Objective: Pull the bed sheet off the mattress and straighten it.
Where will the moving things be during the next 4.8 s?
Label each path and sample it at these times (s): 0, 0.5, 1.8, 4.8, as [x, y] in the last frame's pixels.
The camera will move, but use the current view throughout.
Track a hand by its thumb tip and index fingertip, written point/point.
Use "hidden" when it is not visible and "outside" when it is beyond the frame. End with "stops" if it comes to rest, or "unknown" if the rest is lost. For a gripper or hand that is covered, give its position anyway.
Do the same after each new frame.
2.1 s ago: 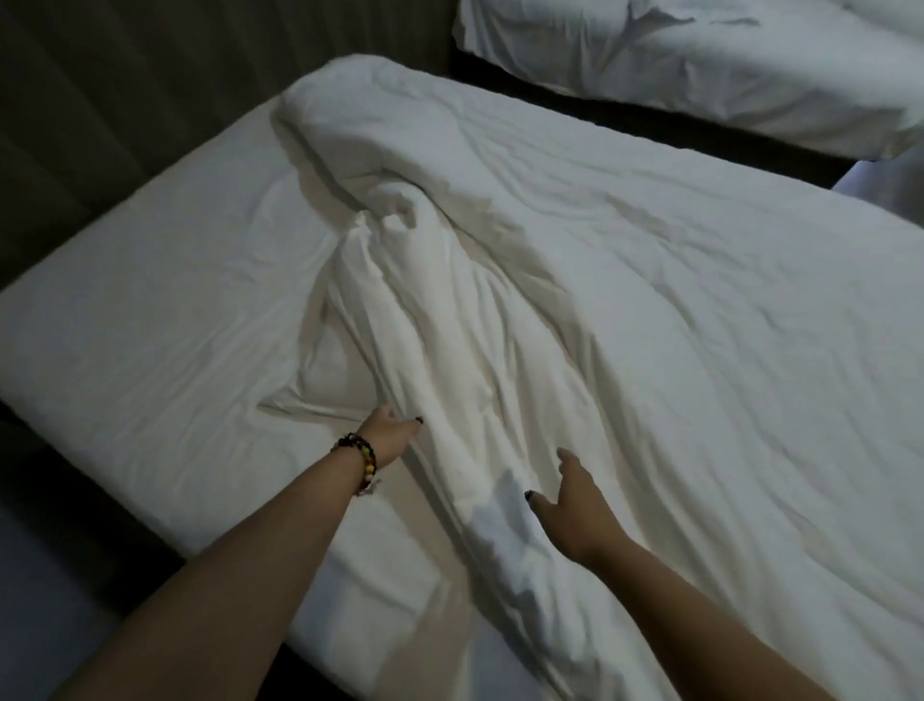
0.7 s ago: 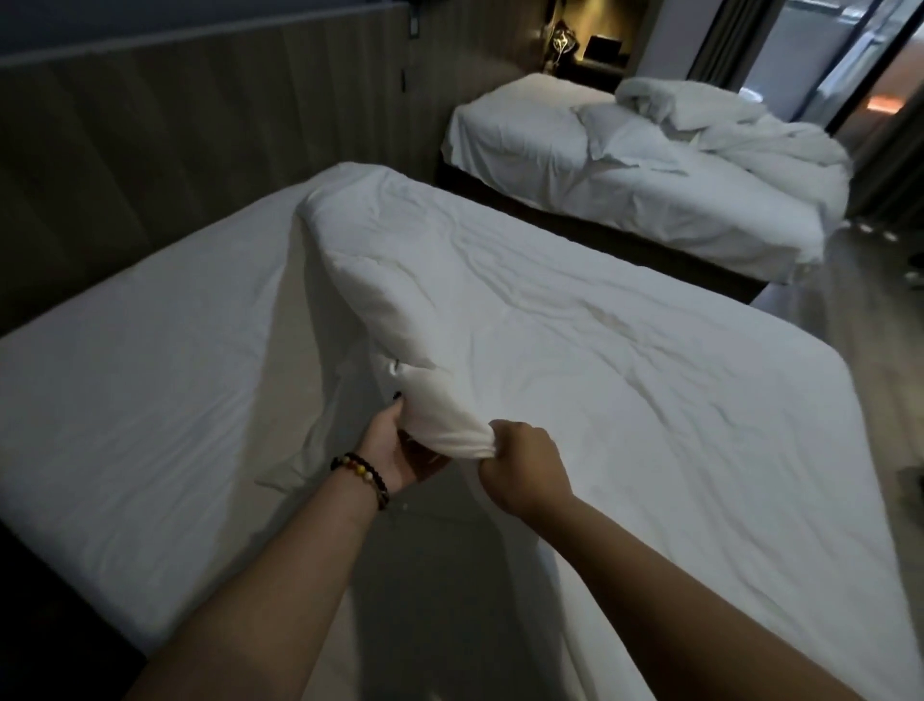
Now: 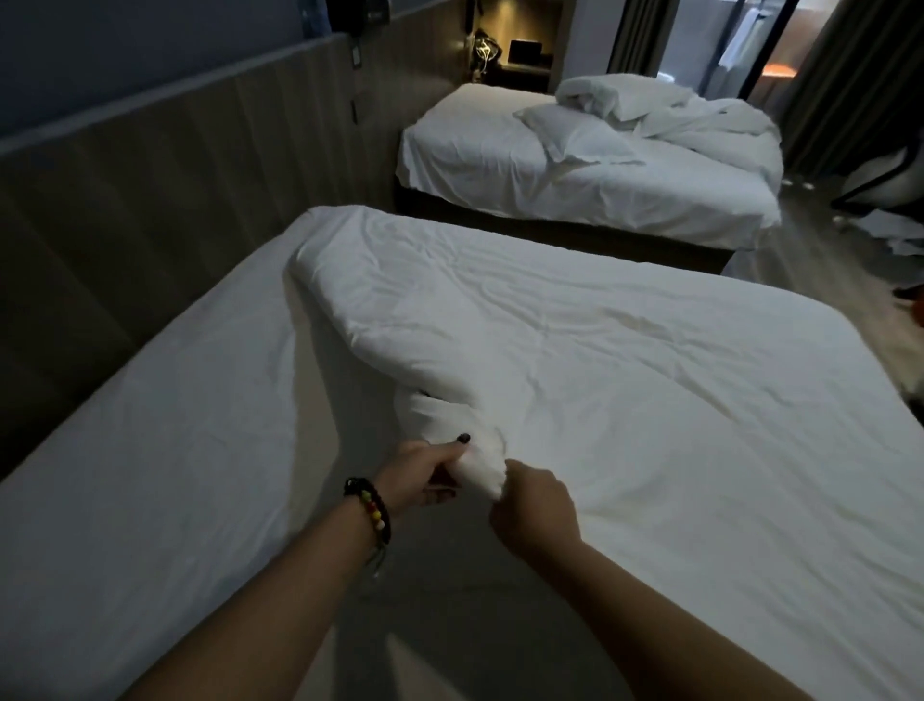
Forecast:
white duvet: [606, 390] [605, 386] [618, 419] [144, 363]
left hand: [467, 441]/[468, 449] [446, 366]/[459, 377] [371, 354]/[349, 332] outside
right hand: [502, 498]/[502, 472] [566, 500]/[557, 481] [367, 510]/[403, 362] outside

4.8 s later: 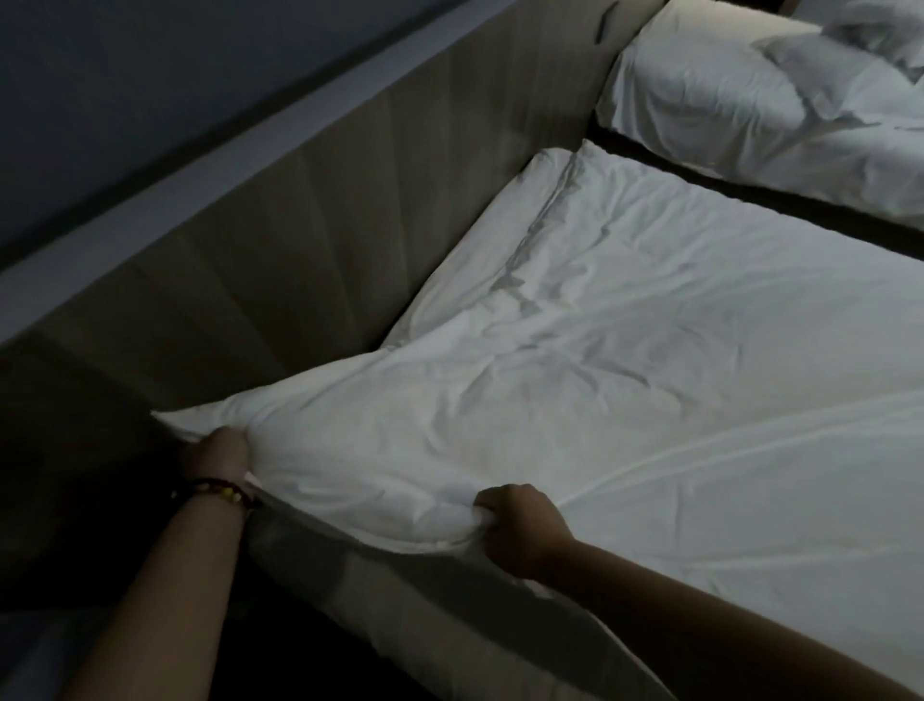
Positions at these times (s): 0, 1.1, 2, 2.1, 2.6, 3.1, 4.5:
white duvet: [664, 390] [739, 443] [739, 443] [739, 443] [739, 443] [739, 443] outside
left hand: [247, 424]/[239, 430] [595, 549]/[555, 505] outside/[844, 694] outside outside outside outside
right hand: [491, 527]/[472, 528] [770, 679]/[748, 624] outside outside outside outside outside

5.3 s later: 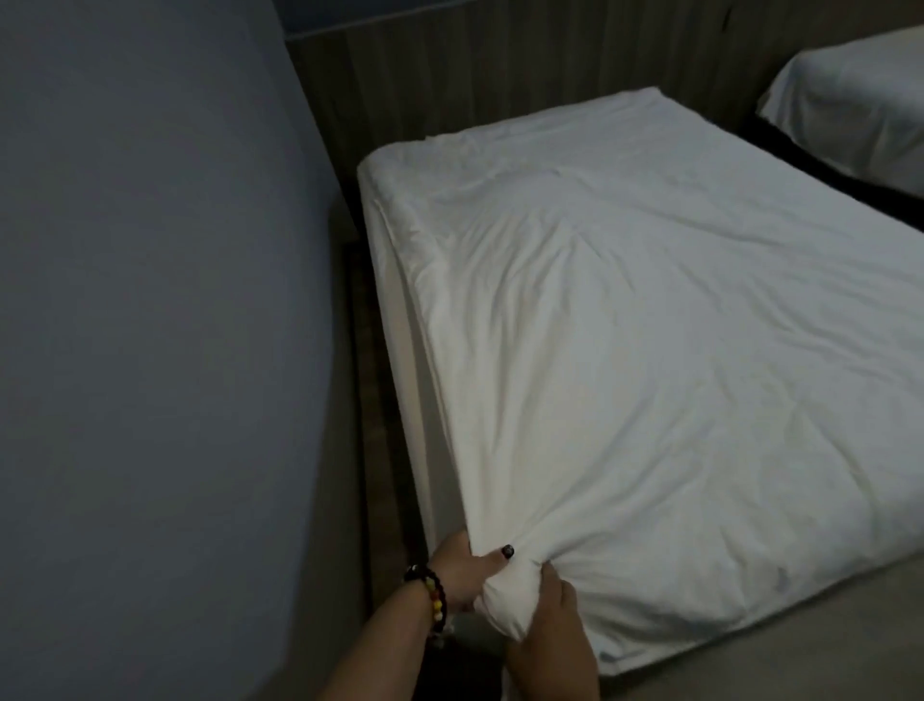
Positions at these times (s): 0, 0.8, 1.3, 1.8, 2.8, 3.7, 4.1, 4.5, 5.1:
white duvet: [650, 332] [757, 463] outside outside [713, 304] stops
left hand: [520, 549]/[512, 534] [538, 654]/[529, 649] [703, 599]/[687, 584] outside/[898, 441] outside outside outside outside outside
right hand: [507, 593]/[509, 607] outside outside outside outside outside outside outside outside

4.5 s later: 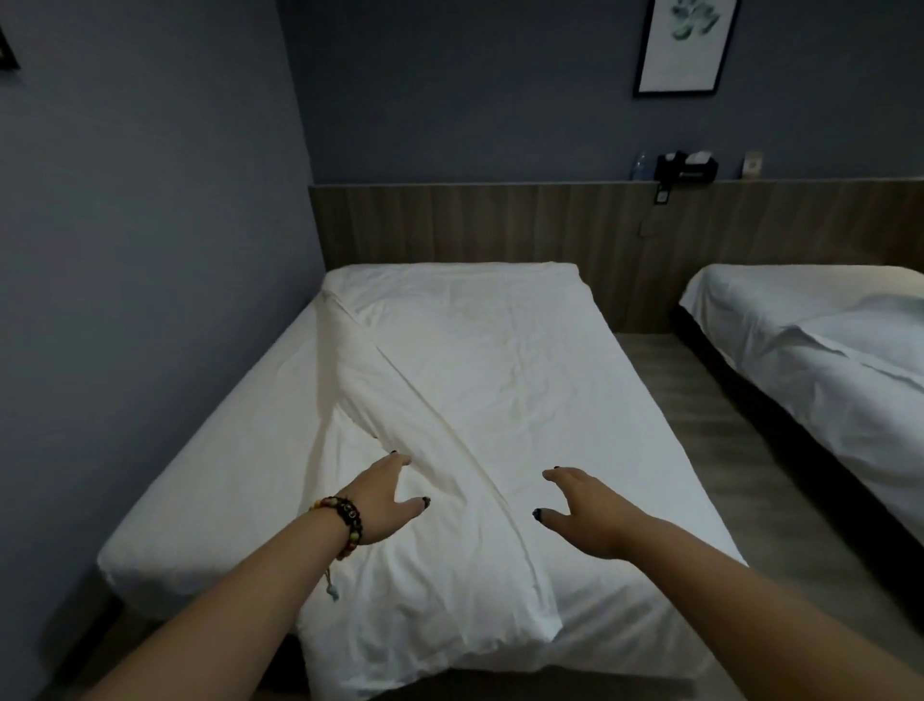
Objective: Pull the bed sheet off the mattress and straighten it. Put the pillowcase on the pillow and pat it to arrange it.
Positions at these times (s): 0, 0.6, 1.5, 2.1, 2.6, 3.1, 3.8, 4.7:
left hand: [429, 494]/[409, 450] [569, 396]/[534, 366] [831, 321]/[790, 303] [726, 272]/[697, 263] [687, 240]/[663, 235] [619, 235]/[598, 234] [561, 222]/[544, 225] [481, 247]/[466, 249]
right hand: [535, 506]/[544, 465] [646, 396]/[645, 372] outside/[908, 292] [768, 255]/[757, 245] [718, 227]/[707, 219] [636, 222]/[625, 218] [565, 215]/[553, 214] [483, 239]/[471, 238]

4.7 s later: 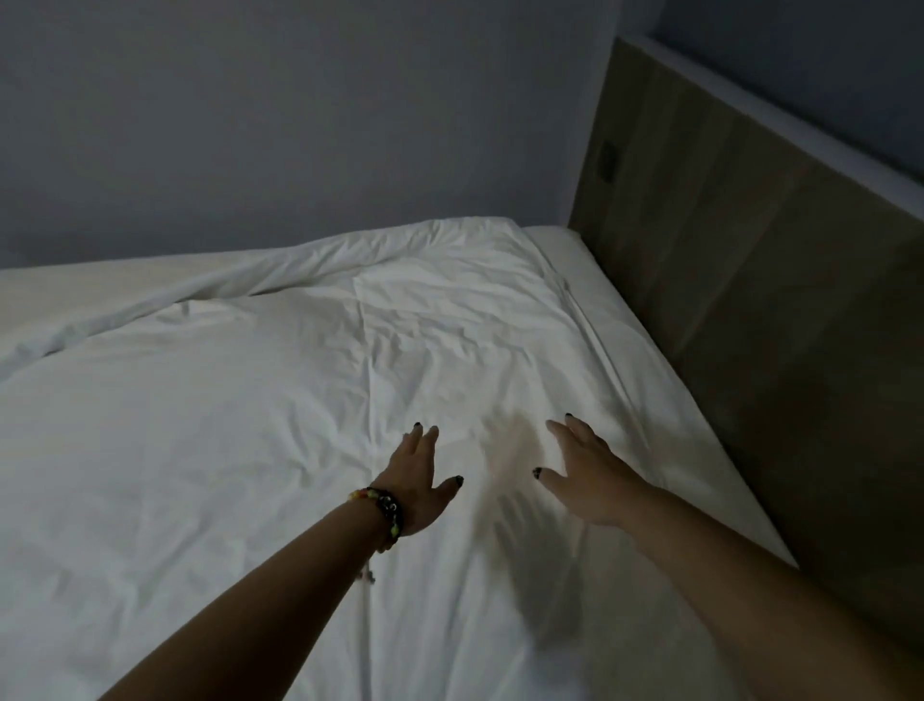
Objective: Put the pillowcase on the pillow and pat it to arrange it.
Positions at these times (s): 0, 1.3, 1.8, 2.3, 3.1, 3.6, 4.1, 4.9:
white duvet: [260, 448] [391, 340] [371, 370] [339, 417] [392, 439] [398, 451] [405, 464] [362, 473]
left hand: [459, 473]/[432, 421] [384, 265]/[366, 254] unknown
right hand: [536, 464]/[548, 415] [449, 367]/[457, 335] [446, 356]/[454, 334] [368, 377]/[411, 326] [527, 436]/[526, 447] unknown

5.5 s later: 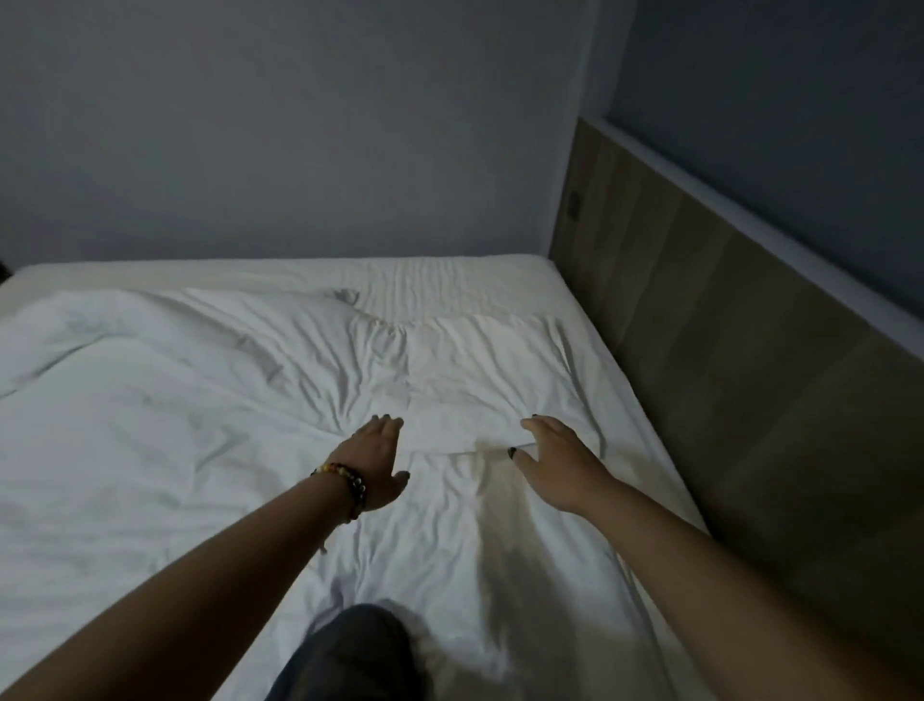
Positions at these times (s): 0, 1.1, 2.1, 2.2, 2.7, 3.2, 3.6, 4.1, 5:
white duvet: [289, 448] [289, 448] [289, 448] [289, 448] [289, 448] [289, 448] [289, 448] [289, 448] outside
left hand: [410, 463]/[398, 407] outside outside outside outside outside outside outside outside
right hand: [513, 443]/[523, 413] outside outside outside outside outside outside outside outside

